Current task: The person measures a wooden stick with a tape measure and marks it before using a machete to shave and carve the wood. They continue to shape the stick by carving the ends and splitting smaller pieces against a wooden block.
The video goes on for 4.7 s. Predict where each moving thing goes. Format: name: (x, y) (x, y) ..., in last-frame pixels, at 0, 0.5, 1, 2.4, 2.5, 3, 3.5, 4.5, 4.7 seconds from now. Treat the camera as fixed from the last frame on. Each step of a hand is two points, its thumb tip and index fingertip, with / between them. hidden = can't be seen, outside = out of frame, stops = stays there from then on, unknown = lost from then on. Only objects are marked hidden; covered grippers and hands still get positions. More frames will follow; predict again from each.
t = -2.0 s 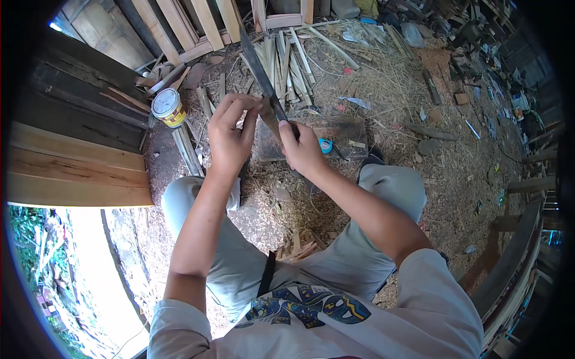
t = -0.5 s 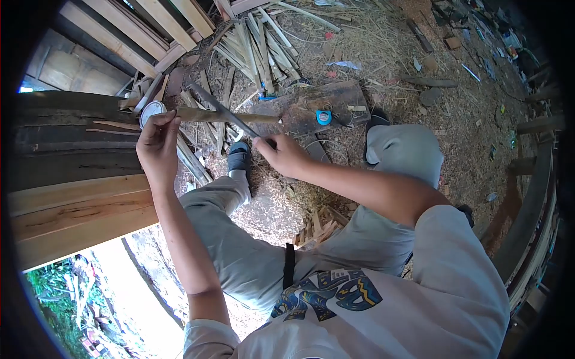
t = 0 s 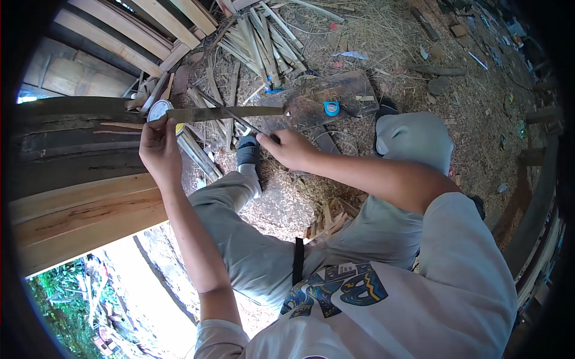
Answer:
black-handled machete: (240, 120) (226, 116) (223, 118) (305, 117) (300, 120) (240, 87) (235, 65) (234, 87) (238, 75)
flat bamboo stick: (225, 112) (226, 112) (222, 112) (215, 111) (216, 110) (226, 100) (231, 87) (244, 87) (239, 87)
left hand: (171, 121)/(169, 120) (182, 120)/(178, 112) (176, 124)/(171, 117) (173, 121)/(169, 115) (175, 119)/(171, 113) (186, 99)/(181, 92) (200, 88)/(201, 79) (212, 80)/(206, 71) (211, 83)/(207, 77)
right hand: (257, 138)/(275, 154) (250, 137)/(265, 150) (246, 135)/(260, 148) (307, 126)/(320, 136) (302, 130)/(313, 143) (250, 117)/(261, 123) (243, 100)/(258, 104) (256, 117)/(267, 111) (254, 112)/(264, 110)

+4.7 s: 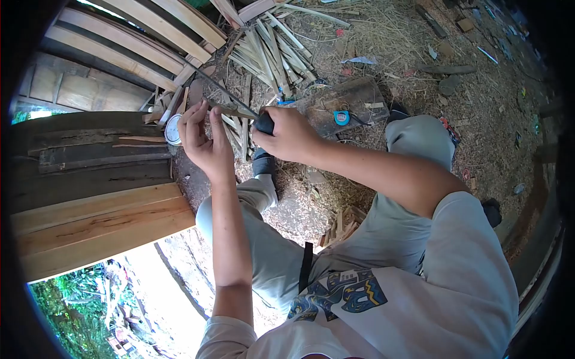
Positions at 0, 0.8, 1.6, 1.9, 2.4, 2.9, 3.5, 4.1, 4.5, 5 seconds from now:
black-handled machete: (237, 100) (227, 93) (234, 73) (261, 107) (250, 70) (232, 58) (254, 56) (254, 68) (255, 93) (248, 97)
flat bamboo stick: (238, 112) (238, 103) (250, 100) (249, 106) (256, 108) (247, 91) (264, 112) (260, 116) (255, 113) (251, 111)
left hand: (213, 111)/(208, 105) (220, 107)/(217, 94) (229, 103)/(226, 92) (225, 106)/(222, 94) (229, 99)/(225, 89) (236, 95)/(233, 84) (237, 103)/(234, 94) (229, 113)/(234, 93) (232, 124)/(233, 94) (226, 131)/(224, 94)
right hand: (255, 135)/(265, 131) (248, 106)/(262, 119) (256, 90)/(265, 112) (275, 122)/(293, 135) (272, 104)/(282, 117) (256, 82)/(266, 100) (272, 75)/(279, 100) (269, 115)/(281, 114) (275, 134)/(287, 135) (277, 124)/(287, 117)

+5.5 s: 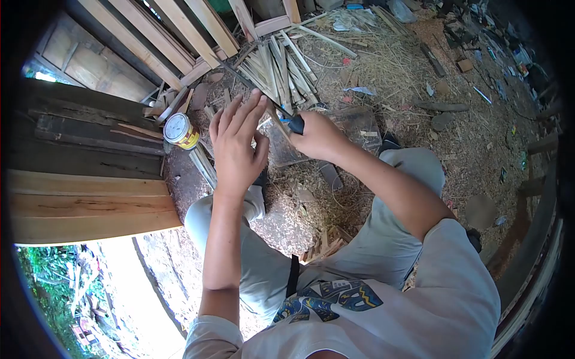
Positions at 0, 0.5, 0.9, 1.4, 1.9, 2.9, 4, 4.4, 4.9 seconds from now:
black-handled machete: (268, 101) (271, 99) (288, 68) (291, 63) (277, 69) (275, 98) (265, 98) (267, 101) (286, 60)
left hand: (254, 136)/(264, 98) (258, 132)/(267, 92) (259, 134)/(269, 92) (261, 138)/(268, 95) (256, 139)/(260, 96) (267, 141)/(265, 97) (257, 142)/(256, 96) (263, 142)/(261, 98) (255, 141)/(256, 97)
right hand: (290, 132)/(300, 131) (296, 125)/(303, 125) (292, 114)/(298, 118) (299, 107)/(304, 108) (291, 118)/(296, 119) (290, 136)/(296, 136) (285, 139)/(290, 139) (294, 139)/(296, 137) (286, 112)/(294, 119)

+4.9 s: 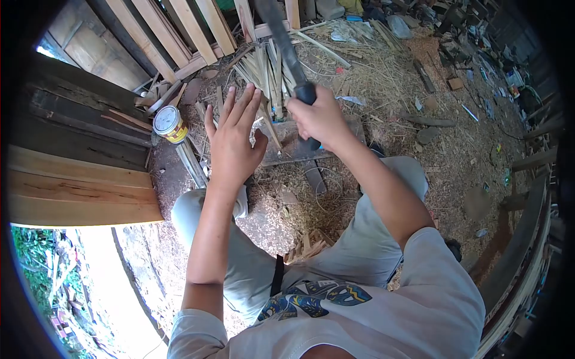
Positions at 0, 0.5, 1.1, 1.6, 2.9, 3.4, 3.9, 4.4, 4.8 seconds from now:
black-handled machete: (291, 60) (272, 90) (262, 125) (257, 107) (255, 172) (245, 171) (243, 183) (240, 185) (239, 181)
flat bamboo stick: (270, 127) (272, 125) (255, 119) (245, 128) (260, 164) (255, 166) (262, 172) (263, 176) (258, 180)
left hand: (253, 133)/(260, 91) (256, 135)/(257, 94) (236, 119)/(232, 96) (223, 129)/(217, 123) (236, 186)/(223, 178) (222, 179)/(231, 188) (237, 192)/(239, 197) (245, 202)/(245, 204) (248, 207)/(246, 207)
right hand: (285, 109)/(292, 115) (281, 131)/(287, 132) (286, 158)/(289, 161) (269, 142)/(279, 144) (271, 197)/(275, 202) (268, 198)/(274, 204) (268, 208)/(275, 204) (264, 209)/(269, 206) (264, 201)/(274, 212)

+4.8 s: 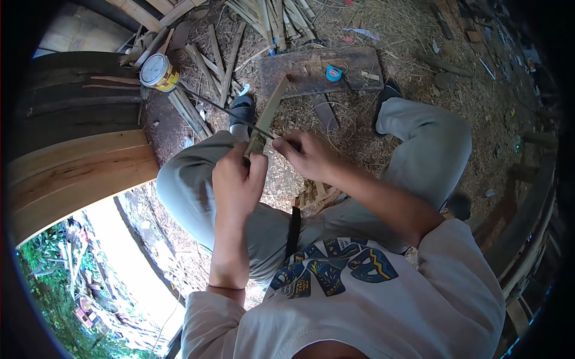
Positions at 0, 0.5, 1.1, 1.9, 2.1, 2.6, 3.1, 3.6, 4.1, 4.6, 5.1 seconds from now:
black-handled machete: (241, 120) (238, 123) (229, 125) (220, 125) (223, 126) (222, 127) (224, 126) (227, 124) (219, 133) (233, 113) (240, 122)
left hand: (256, 153)/(253, 153) (251, 149)/(249, 149) (243, 144)/(239, 139) (249, 144)/(247, 147) (251, 147)/(249, 149) (247, 147)/(244, 146) (245, 145)/(246, 149) (247, 142)/(247, 146) (241, 144)/(242, 147) stops
right hand: (275, 143)/(288, 156) (273, 144)/(287, 155) (269, 145)/(279, 152) (263, 143)/(271, 146) (265, 143)/(273, 147) (264, 141)/(271, 142) (265, 142)/(278, 149) (268, 140)/(280, 147) (261, 147)/(277, 157) (267, 134)/(276, 142) (269, 142)/(278, 148)

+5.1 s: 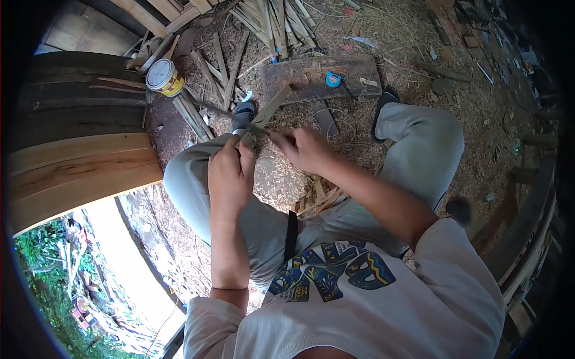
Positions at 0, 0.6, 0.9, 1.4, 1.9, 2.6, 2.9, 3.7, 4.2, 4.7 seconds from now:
black-handled machete: (243, 121) (253, 119) (249, 124) (262, 110) (273, 114) (290, 102) (294, 101) (295, 102) (296, 91) (274, 85)
flat bamboo stick: (265, 115) (258, 117) (255, 117) (249, 117) (247, 119) (242, 116) (246, 114) (244, 99) (241, 102) (243, 105)
left hand: (246, 141)/(242, 142) (230, 137)/(233, 140) (227, 138)/(232, 141) (223, 138)/(229, 142) (219, 140)/(227, 147) (206, 139)/(220, 143) (210, 139)/(224, 144) (219, 125)/(224, 126) (204, 126)/(216, 128) (210, 113)/(215, 114)
right hand: (269, 139)/(278, 147) (273, 134)/(285, 144) (273, 138)/(288, 146) (282, 126)/(300, 142) (288, 126)/(303, 138) (296, 115)/(312, 130) (300, 113)/(315, 125) (303, 108)/(316, 123) (300, 98)/(314, 110) (290, 103)/(301, 133)

